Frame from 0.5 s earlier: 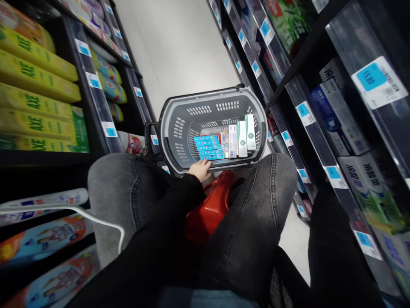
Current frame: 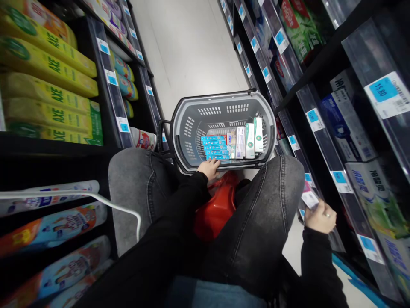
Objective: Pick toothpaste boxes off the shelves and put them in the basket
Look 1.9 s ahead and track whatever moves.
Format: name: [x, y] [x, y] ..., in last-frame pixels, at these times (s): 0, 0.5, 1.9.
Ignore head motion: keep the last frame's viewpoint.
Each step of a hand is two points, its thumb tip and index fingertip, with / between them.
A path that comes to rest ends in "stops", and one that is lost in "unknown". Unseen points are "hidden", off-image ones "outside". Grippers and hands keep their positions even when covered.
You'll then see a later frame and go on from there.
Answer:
pink floral toothpaste box: [309, 196] [367, 225] [261, 164]
right hand: [310, 205]/[321, 199] [381, 209]/[312, 184] [269, 165]/[264, 158]

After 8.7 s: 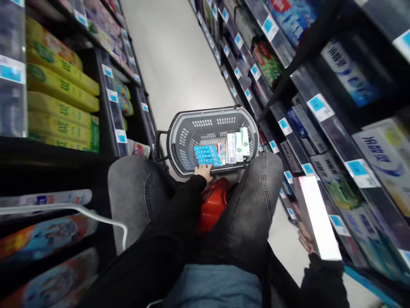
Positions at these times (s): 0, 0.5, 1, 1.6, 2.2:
pink floral toothpaste box: hidden [297, 236] [211, 232] [245, 138] [244, 137]

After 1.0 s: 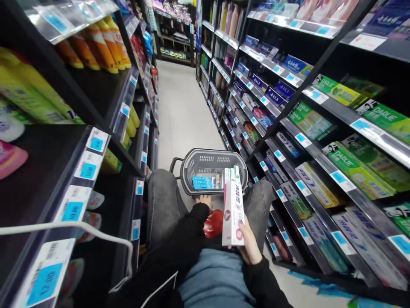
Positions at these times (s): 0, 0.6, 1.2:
pink floral toothpaste box: [233, 207] [240, 171] [238, 172]
right hand: [240, 219]/[235, 214] [240, 175]/[245, 170] [240, 175]/[244, 175]

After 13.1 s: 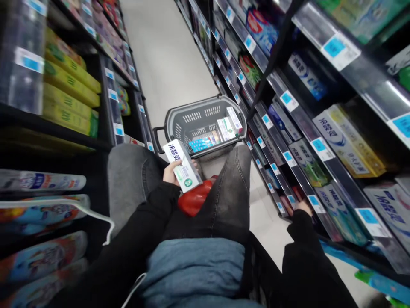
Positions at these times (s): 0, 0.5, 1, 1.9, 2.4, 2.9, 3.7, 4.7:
white and green toothpaste box: [181, 166] [177, 162] [174, 160] [176, 167] [173, 167] [176, 165] [223, 118] [227, 123]
left hand: [182, 162]/[190, 158] [173, 154]/[186, 148] [175, 154]/[183, 148] [167, 158]/[183, 152] [170, 152]/[180, 154] [174, 156]/[177, 154] [198, 182]/[198, 177] [202, 182]/[201, 178]
right hand: [295, 200]/[299, 202] [195, 180]/[202, 161] [187, 164]/[184, 164] [197, 164]/[181, 177] [185, 172]/[191, 169] [183, 177]/[187, 171] [223, 127]/[227, 118] [270, 165]/[268, 164]

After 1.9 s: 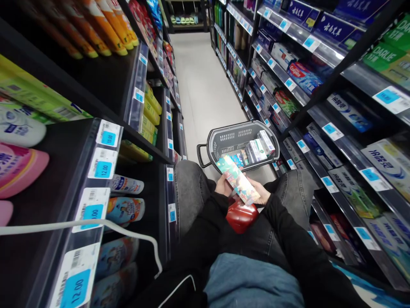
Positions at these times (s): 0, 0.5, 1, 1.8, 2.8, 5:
white and green toothpaste box: [238, 180] [233, 179] [236, 178] [262, 138] [266, 143] [266, 143]
left hand: [229, 171]/[236, 167] [223, 166]/[231, 168] [230, 169]/[228, 168] [241, 196]/[237, 191] [242, 197]/[239, 192] [264, 200]/[264, 191]
right hand: [245, 178]/[232, 189] [238, 185]/[239, 183] [238, 189]/[236, 184] [259, 146]/[263, 139] [322, 186]/[316, 185] [336, 245]/[320, 244]

